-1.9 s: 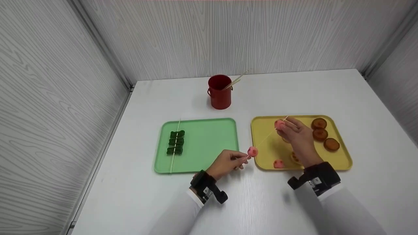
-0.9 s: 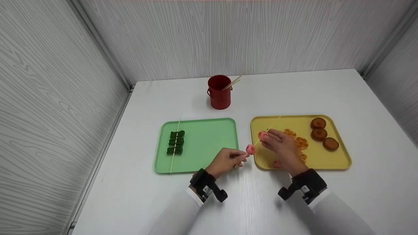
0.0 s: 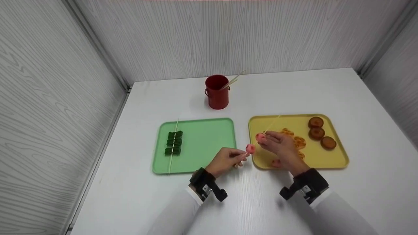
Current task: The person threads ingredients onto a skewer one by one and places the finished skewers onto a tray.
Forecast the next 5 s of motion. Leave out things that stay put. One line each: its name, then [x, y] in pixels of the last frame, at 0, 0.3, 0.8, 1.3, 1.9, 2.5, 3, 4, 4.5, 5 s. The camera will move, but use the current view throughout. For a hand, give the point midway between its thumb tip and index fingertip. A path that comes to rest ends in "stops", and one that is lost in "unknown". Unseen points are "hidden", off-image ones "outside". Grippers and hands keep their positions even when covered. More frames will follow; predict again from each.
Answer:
pink meatball: [260, 138] [259, 138] [257, 134] [255, 134] [254, 134] [253, 135] [252, 135] [255, 138] [259, 146] [259, 146]
pink meatball: [276, 163] [276, 163] [276, 163] [276, 163] [275, 163] [274, 147] [279, 129] [295, 116] stops
right hand: [260, 132] [264, 130] [269, 136] [269, 150] [273, 161] [271, 145] [275, 124] [294, 112] stops

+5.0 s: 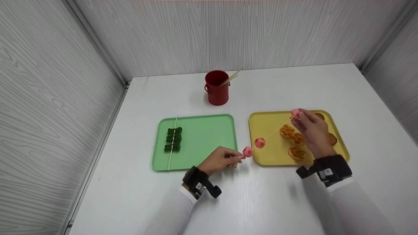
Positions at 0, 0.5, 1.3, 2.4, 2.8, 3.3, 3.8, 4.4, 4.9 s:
pink meatball: [248, 151] [248, 152] [248, 152] [248, 150] [248, 150] [248, 150] [248, 151] [245, 151] [236, 150]
pink meatball: [260, 142] [260, 143] [260, 143] [259, 141] [259, 141] [259, 140] [259, 141] [255, 141] [245, 139]
pink meatball: [296, 113] [295, 115] [293, 116] [277, 126] [274, 129] [270, 131] [270, 131] [265, 130] [254, 128]
bamboo skewer: [260, 142] [261, 143] [262, 144] [260, 142] [259, 142] [259, 142] [260, 144] [256, 144] [246, 143]
left hand: [240, 156] [240, 156] [241, 156] [241, 155] [240, 155] [241, 154] [241, 155] [238, 155] [229, 154]
right hand: [295, 108] [294, 110] [293, 110] [277, 121] [274, 125] [269, 127] [268, 128] [268, 130] [261, 159]

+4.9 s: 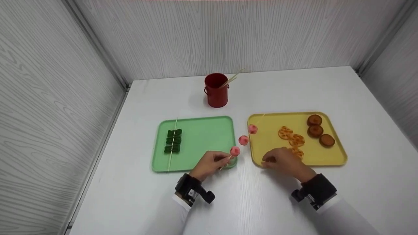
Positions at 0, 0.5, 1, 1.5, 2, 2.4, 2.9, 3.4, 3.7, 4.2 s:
pink meatball: [235, 151] [216, 150] [200, 147] [190, 149] [185, 150] [184, 150] hidden hidden hidden [182, 147]
pink meatball: [244, 140] [219, 137] [201, 134] [191, 138] [186, 139] stops
pink meatball: [253, 129] [223, 124] [202, 123] [192, 127] [188, 129] stops
bamboo skewer: [243, 141] [221, 139] [203, 137] [192, 140] [187, 141] [186, 140] [196, 127] stops
left hand: [229, 156] [213, 156] [198, 152] [189, 155] [183, 155] [181, 155] [195, 125] [214, 109] [219, 104] [225, 95]

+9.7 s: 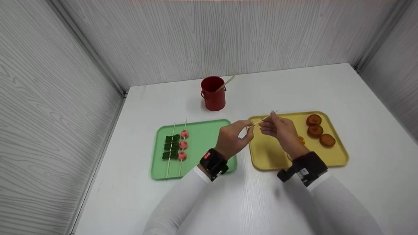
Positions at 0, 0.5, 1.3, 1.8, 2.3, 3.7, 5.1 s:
bamboo skewer: [261, 121] [269, 123] [271, 120] [267, 124] [266, 128] [259, 127] [259, 127]
left hand: [249, 123] [254, 136] [258, 141] [261, 147] [258, 150] [248, 147] [248, 149]
right hand: [264, 114] [268, 112] [265, 115] [261, 121] [261, 122] [279, 120] [281, 127]

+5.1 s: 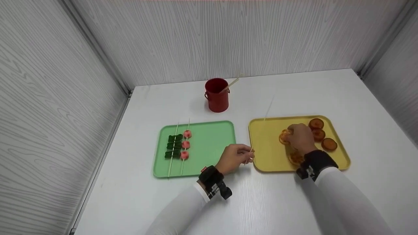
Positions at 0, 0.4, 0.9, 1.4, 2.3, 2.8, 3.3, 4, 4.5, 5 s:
bamboo skewer: [261, 129] [261, 130] [261, 131] [260, 133] [266, 136] [268, 138] [269, 138] [267, 137] [263, 137] [258, 136]
orange lotus root slice: [285, 137] [285, 137] [282, 136] [282, 121] [288, 102] [291, 101] [290, 103] [285, 108] [275, 117] [259, 130]
left hand: [250, 150] [251, 151] [250, 153] [249, 154] [250, 158] [251, 159] [250, 160] [251, 158] [251, 156] [250, 150]
right hand: [283, 130] [283, 129] [280, 128] [282, 113] [290, 101] [294, 97] [293, 100] [286, 108] [276, 116] [261, 129]

